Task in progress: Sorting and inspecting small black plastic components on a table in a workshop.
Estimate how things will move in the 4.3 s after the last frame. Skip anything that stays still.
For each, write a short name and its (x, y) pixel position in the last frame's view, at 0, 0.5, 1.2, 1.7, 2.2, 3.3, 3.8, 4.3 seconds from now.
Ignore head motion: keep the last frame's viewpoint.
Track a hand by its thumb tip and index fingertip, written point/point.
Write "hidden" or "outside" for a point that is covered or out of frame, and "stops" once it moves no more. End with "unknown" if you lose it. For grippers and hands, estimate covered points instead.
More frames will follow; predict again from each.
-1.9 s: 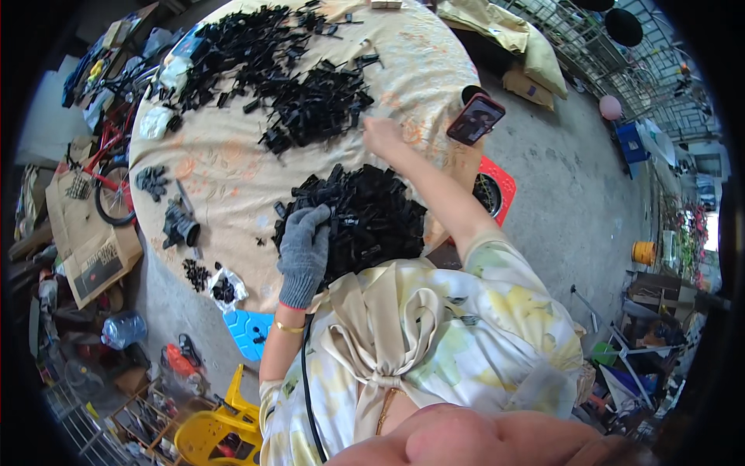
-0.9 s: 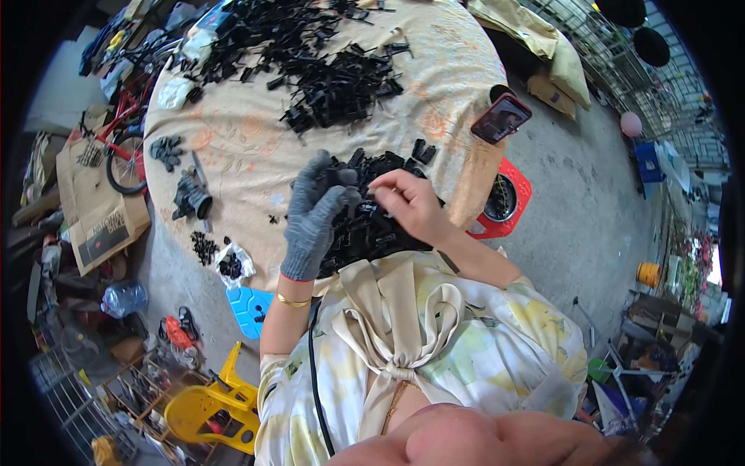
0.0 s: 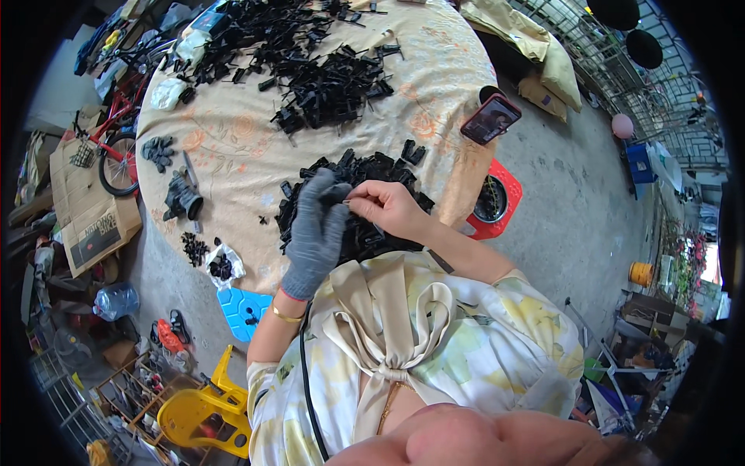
small metal blade tool: (348, 202) (362, 209) (352, 210) (354, 213) (356, 130) hidden (345, 197) (341, 208)
black plastic component: (342, 193) (350, 206) (341, 206) (341, 214) hidden hidden hidden hidden
black plastic component: hidden hidden hidden hidden hidden (328, 204) (333, 187) (334, 206)
left hand: (340, 207)/(330, 181) (350, 223)/(344, 184) (353, 217)/(342, 191) (354, 220)/(345, 199) (344, 222)/(332, 186) (312, 200)/(337, 182) (342, 205)/(326, 176) (346, 214)/(330, 194)
right hand: (352, 206)/(349, 206) (356, 221)/(358, 210) (357, 208)/(352, 213) (355, 213)/(350, 216) (351, 137)/(350, 123) (346, 204)/(329, 197) (352, 194)/(349, 198) (346, 205)/(344, 209)

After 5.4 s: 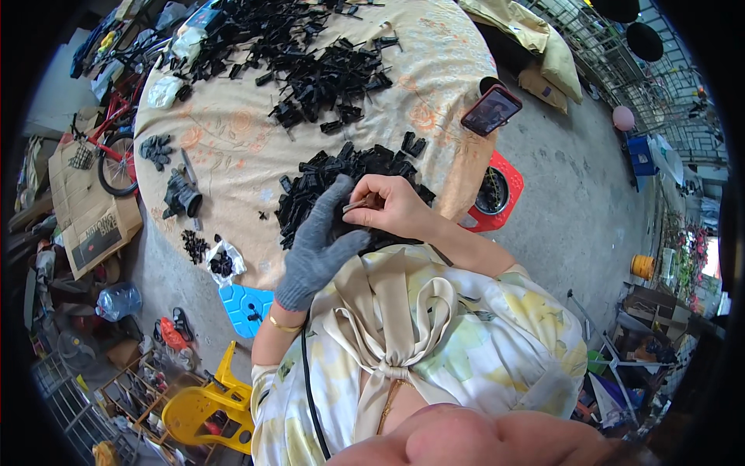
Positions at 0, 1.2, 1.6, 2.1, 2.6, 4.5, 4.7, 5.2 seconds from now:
small metal blade tool: (355, 205) hidden hidden hidden (340, 208) (344, 211) (346, 202) (351, 207)
black plastic component: hidden hidden hidden (318, 164) (331, 200) (340, 208) (328, 194) (341, 210)
left hand: (358, 229)/(343, 185) (347, 213)/(337, 189) (348, 227)/(342, 191) (331, 190)/(312, 164) (345, 214)/(323, 170) (342, 219)/(333, 201) (330, 209)/(319, 184) (341, 222)/(340, 190)
right hand: (348, 217)/(354, 209) (348, 193)/(346, 197) (349, 121)/(349, 119) (319, 159)/(324, 156) (339, 218)/(344, 213) (345, 212)/(342, 219) (341, 212)/(342, 206) (342, 220)/(348, 207)

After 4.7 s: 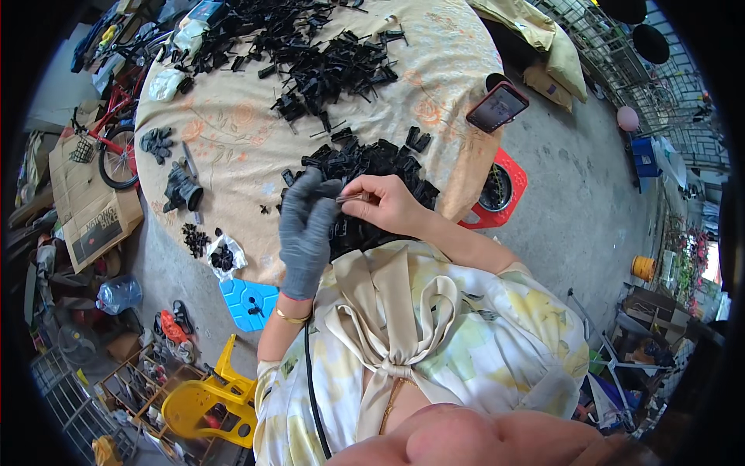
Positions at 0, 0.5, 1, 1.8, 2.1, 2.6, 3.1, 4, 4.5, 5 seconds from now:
small metal blade tool: (349, 198) (354, 204) (348, 204) (340, 123) (335, 126) (349, 196) (337, 199) (346, 195) (350, 194) (360, 203)
black plastic component: (331, 190) (344, 206) (337, 200) hidden hidden hidden hidden hidden hidden hidden
black plastic component: (325, 120) (325, 120) (325, 120) (325, 120) (320, 121) (312, 181) (314, 198) (333, 214) (341, 200) (344, 212)
left hand: (333, 205)/(321, 179) (344, 219)/(343, 185) (350, 211)/(341, 184) (343, 214)/(336, 177) (308, 191)/(292, 168) (319, 196)/(316, 164) (340, 207)/(325, 177) (343, 218)/(333, 201) (344, 209)/(332, 169) (351, 223)/(348, 218)
right hand: (344, 208)/(345, 202) (345, 217)/(351, 204) (353, 200)/(350, 207) (347, 122)/(346, 119) (344, 129)/(344, 126) (348, 204)/(347, 197) (343, 198)/(337, 200) (340, 204)/(335, 212) (347, 203)/(350, 191) (359, 209)/(348, 198)

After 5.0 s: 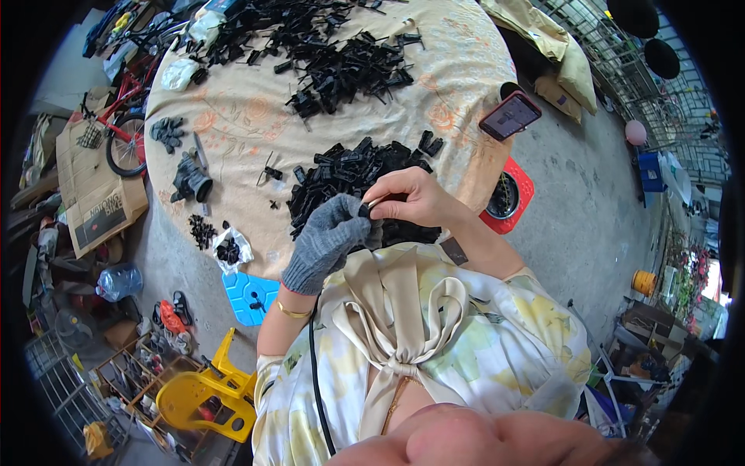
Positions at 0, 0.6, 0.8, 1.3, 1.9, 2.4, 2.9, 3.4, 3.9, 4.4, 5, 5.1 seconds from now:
small metal blade tool: (375, 203) (361, 204) (365, 202) (373, 197) (359, 200) (371, 178) (362, 193) (363, 194) (376, 196) (367, 200) stops
black plastic component: (272, 172) (272, 172) (272, 172) (297, 169) (329, 165) (355, 184) (353, 191) (353, 185) (363, 197) (358, 193) (362, 196) (362, 198)
left hand: (364, 223)/(362, 217) (359, 212)/(352, 193) (356, 214)/(352, 199) (270, 180)/(276, 159) (337, 171)/(326, 144) (367, 203)/(352, 163) (356, 201)/(350, 178) (352, 201)/(344, 172) (364, 214)/(361, 176) (370, 210)/(359, 171) (372, 213)/(364, 174) (374, 212)/(366, 178)
right hand: (373, 209)/(363, 198) (368, 203)/(367, 205) (361, 205)/(360, 209) (378, 200)/(380, 196) (358, 210)/(355, 190) (365, 188)/(370, 180) (366, 191)/(367, 196) (367, 198)/(368, 196) (370, 207)/(375, 196) (373, 200)/(369, 199) (377, 202)/(373, 201) (377, 203)/(373, 205)

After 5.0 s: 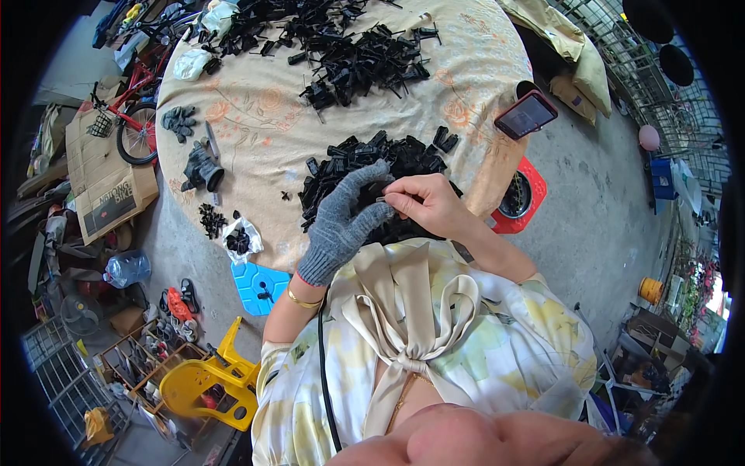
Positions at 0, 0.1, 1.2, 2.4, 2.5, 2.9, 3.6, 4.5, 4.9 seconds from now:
small metal blade tool: (383, 199) (384, 199) hidden hidden hidden (375, 182) (388, 175) (397, 199) (387, 183)
black plastic component: hidden hidden hidden (362, 179) (359, 176) (363, 177) (366, 180) (386, 216) (374, 180)
left hand: (385, 208)/(377, 169) (386, 208)/(379, 173) (364, 201)/(373, 178) (365, 200)/(367, 162) (362, 190)/(361, 153) (378, 193)/(366, 164) (375, 198)/(361, 158) (380, 239)/(383, 213) (377, 197)/(370, 185)
right hand: (389, 198)/(386, 196) (390, 199)/(386, 200) (393, 90)/(389, 82) (383, 208)/(373, 196) (387, 199)/(380, 185) (381, 183)/(371, 183) (377, 193)/(381, 179) (392, 213)/(385, 203) (396, 185)/(390, 183)

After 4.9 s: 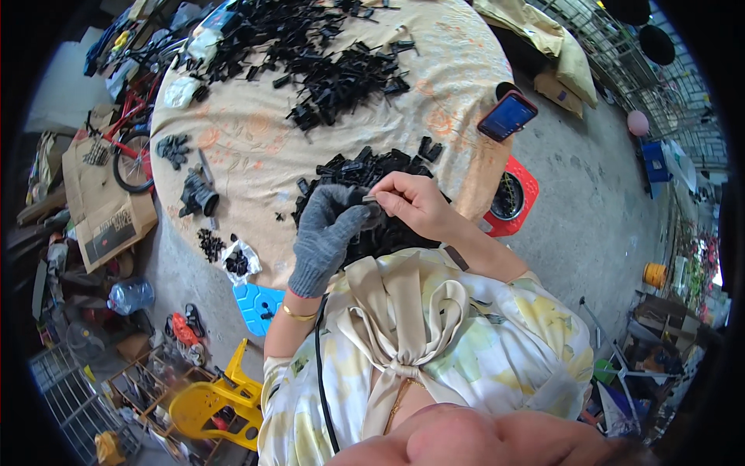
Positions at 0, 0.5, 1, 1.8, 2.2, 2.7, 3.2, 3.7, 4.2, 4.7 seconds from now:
small metal blade tool: (370, 198) (381, 142) (388, 109) (387, 115) (380, 135) (365, 182) (350, 198) (353, 206) (374, 220) (366, 205)
black plastic component: hidden hidden hidden hidden (338, 174) (348, 179) (343, 190) (343, 210) (359, 214) (352, 206)
left hand: (361, 212)/(354, 201) (360, 213)/(351, 195) (353, 213)/(356, 204) (353, 233)/(359, 206) (341, 207)/(316, 166) (351, 201)/(336, 166) (353, 207)/(340, 190) (352, 213)/(343, 194) (345, 215)/(345, 181) (367, 222)/(355, 188)
right hand: (379, 198)/(373, 197) (367, 203)/(365, 208) (381, 115)/(383, 105) (395, 116)/(396, 117) (353, 186)/(347, 178) (371, 189)/(366, 182) (355, 195)/(355, 199) (358, 208)/(360, 211) (367, 228)/(372, 219) (373, 207)/(367, 207)

